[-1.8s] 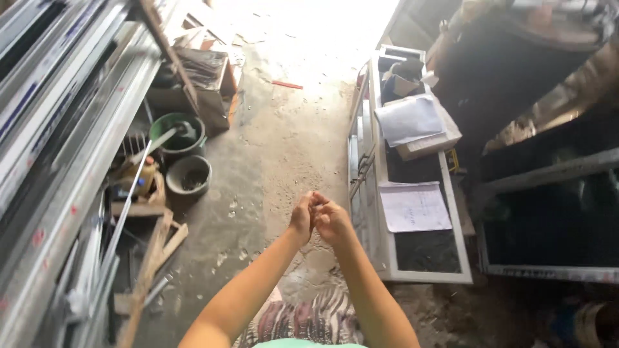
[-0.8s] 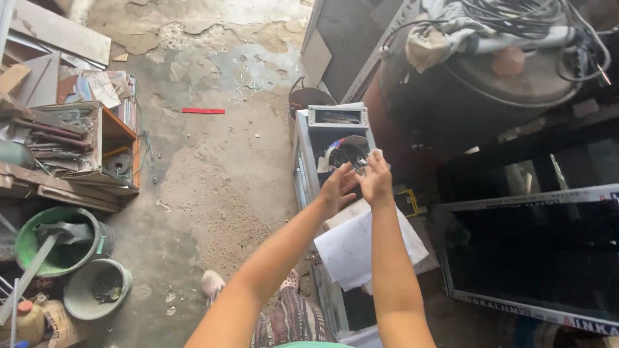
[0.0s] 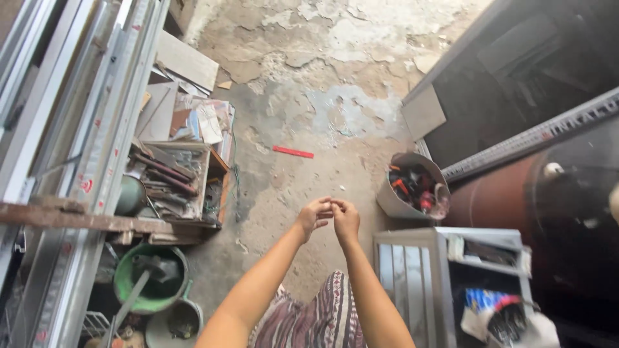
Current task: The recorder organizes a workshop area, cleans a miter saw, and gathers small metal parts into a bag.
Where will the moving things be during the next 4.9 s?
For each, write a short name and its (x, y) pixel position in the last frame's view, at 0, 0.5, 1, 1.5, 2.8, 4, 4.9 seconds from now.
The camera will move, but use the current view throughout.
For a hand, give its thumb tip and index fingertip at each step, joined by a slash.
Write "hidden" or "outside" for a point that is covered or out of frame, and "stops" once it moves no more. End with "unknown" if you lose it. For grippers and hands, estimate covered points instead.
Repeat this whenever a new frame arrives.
red flexible strip: (293, 152) (293, 152) (291, 156) (296, 147) (181, 173) (164, 189) (164, 189)
left hand: (327, 204)/(333, 200) (310, 160)/(311, 157) (307, 168)/(305, 164) (301, 165)/(297, 158) (196, 173)/(188, 173) (218, 212)/(218, 211) (228, 203)/(213, 207)
right hand: (335, 204)/(332, 201) (311, 161)/(311, 160) (307, 160)/(308, 157) (306, 146)/(307, 146) (199, 174)/(195, 172) (224, 216)/(221, 209) (219, 189)/(220, 190)

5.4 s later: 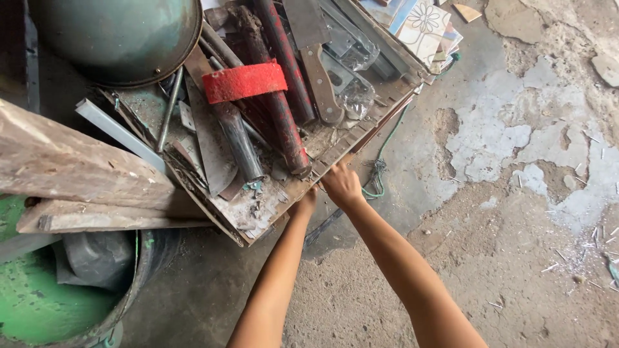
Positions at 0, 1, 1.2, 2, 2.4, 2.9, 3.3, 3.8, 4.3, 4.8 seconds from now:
ring magnet on a green rope: (325, 177) (326, 180) (344, 169) (460, 186) (485, 233) (524, 265) (432, 241) (385, 245) (396, 266) (475, 320)
dark gray bundle of metal strips: (324, 226) (324, 226) (324, 226) (324, 226) (324, 226) (367, 226) (326, 241) (317, 218) stops
left hand: (315, 185)/(309, 186) (307, 175)/(301, 175) (310, 184)/(305, 185) (297, 181)/(285, 185) (354, 204)/(355, 180) (364, 205)/(364, 204) (349, 192)/(356, 172) (339, 237)/(339, 234) (370, 246)/(377, 247) (491, 312)/(503, 306)
right hand: (325, 180)/(323, 173) (331, 164)/(335, 161) (355, 155)/(362, 159) (478, 183)/(471, 189) (504, 229)/(498, 238) (543, 269)/(535, 277) (444, 239)/(438, 245) (397, 239)/(402, 243) (442, 271)/(434, 267) (538, 300)/(535, 317)

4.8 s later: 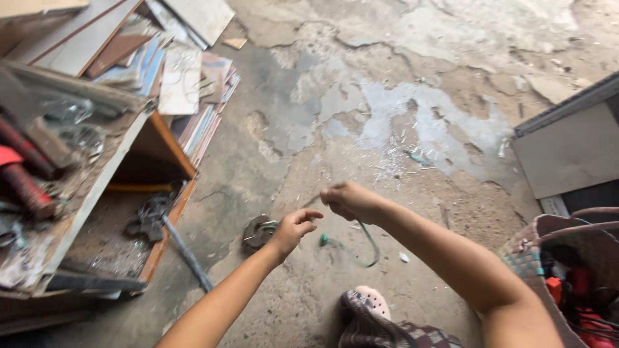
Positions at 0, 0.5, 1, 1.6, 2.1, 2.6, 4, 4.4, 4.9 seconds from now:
ring magnet on a green rope: (259, 235) (340, 196) (409, 189) (412, 169) (340, 98) (302, 132) (403, 61) (393, 103) (399, 122)
left hand: (314, 228)/(320, 219) (385, 281)/(379, 275) (356, 233)/(354, 240) (339, 174)/(333, 183) (290, 136)/(284, 135) (297, 108)/(285, 93) (394, 75)/(390, 81) (394, 95)/(391, 72) (418, 109)/(419, 104)
right hand: (322, 200)/(329, 212) (404, 150)/(403, 161) (471, 140)/(466, 152) (447, 79)/(441, 91) (371, 59)/(367, 71) (296, 63)/(295, 78) (451, 43)/(446, 52) (414, 38)/(410, 50) (477, 66)/(472, 78)

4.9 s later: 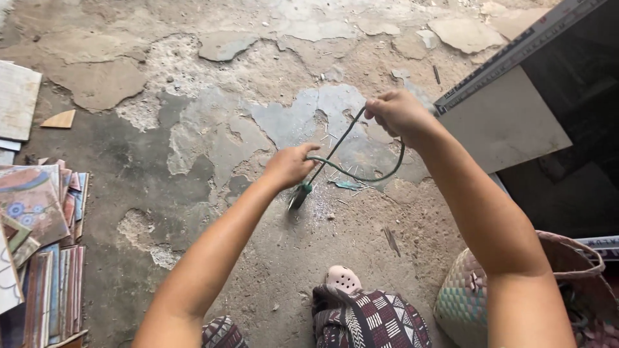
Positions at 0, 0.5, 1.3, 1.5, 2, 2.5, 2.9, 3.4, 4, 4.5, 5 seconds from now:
ring magnet on a green rope: (300, 197) (341, 120) (393, 190) (404, 171) (411, 146) (464, 108) (440, 79) (328, 28) outside (368, 10) (378, 16)
left hand: (319, 164)/(318, 150) (304, 142)/(302, 137) (347, 171)/(347, 162) (343, 168)/(344, 160) (387, 162)/(384, 165) (406, 139)/(398, 144) (378, 88)/(378, 86) outside outside/(318, 8) (341, 23)/(342, 30) (338, 54)/(341, 56)
right hand: (367, 106)/(366, 121) (380, 46)/(372, 62) (459, 97)/(455, 112) (455, 112)/(450, 125) (535, 72)/(528, 84) (534, 52)/(529, 66) outside/(514, 10) outside outside outside outside

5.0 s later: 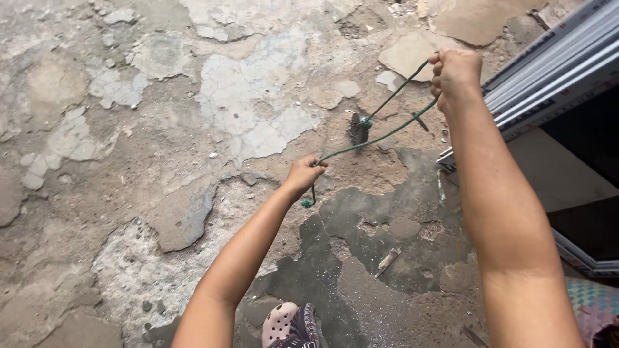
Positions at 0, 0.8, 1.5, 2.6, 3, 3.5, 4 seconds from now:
ring magnet on a green rope: (360, 130) (506, 237) outside outside outside (435, 60) (445, 70)
left hand: (323, 170)/(325, 167) (472, 227)/(472, 223) unknown
right hand: (446, 49)/(434, 61) (613, 207)/(596, 213) outside outside outside (424, 113)/(429, 116) (422, 147)/(434, 148)

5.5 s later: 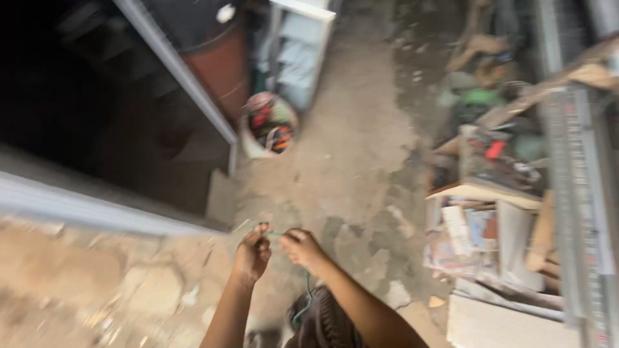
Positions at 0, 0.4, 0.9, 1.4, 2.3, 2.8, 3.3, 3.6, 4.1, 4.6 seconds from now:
ring magnet on a green rope: (271, 234) (379, 178) (443, 156) (438, 134) (431, 167) hidden hidden hidden hidden hidden
left hand: (259, 225)/(267, 227) (364, 171)/(370, 174) (432, 152)/(437, 156) (443, 148)/(432, 151) (418, 151)/(421, 154) (438, 99)/(439, 105) outside outside outside outside
right hand: (282, 239)/(283, 245) (376, 179)/(371, 184) (444, 150)/(439, 152) (444, 145)/(436, 148) (435, 165)/(436, 165) (443, 110)/(447, 111) outside outside outside outside

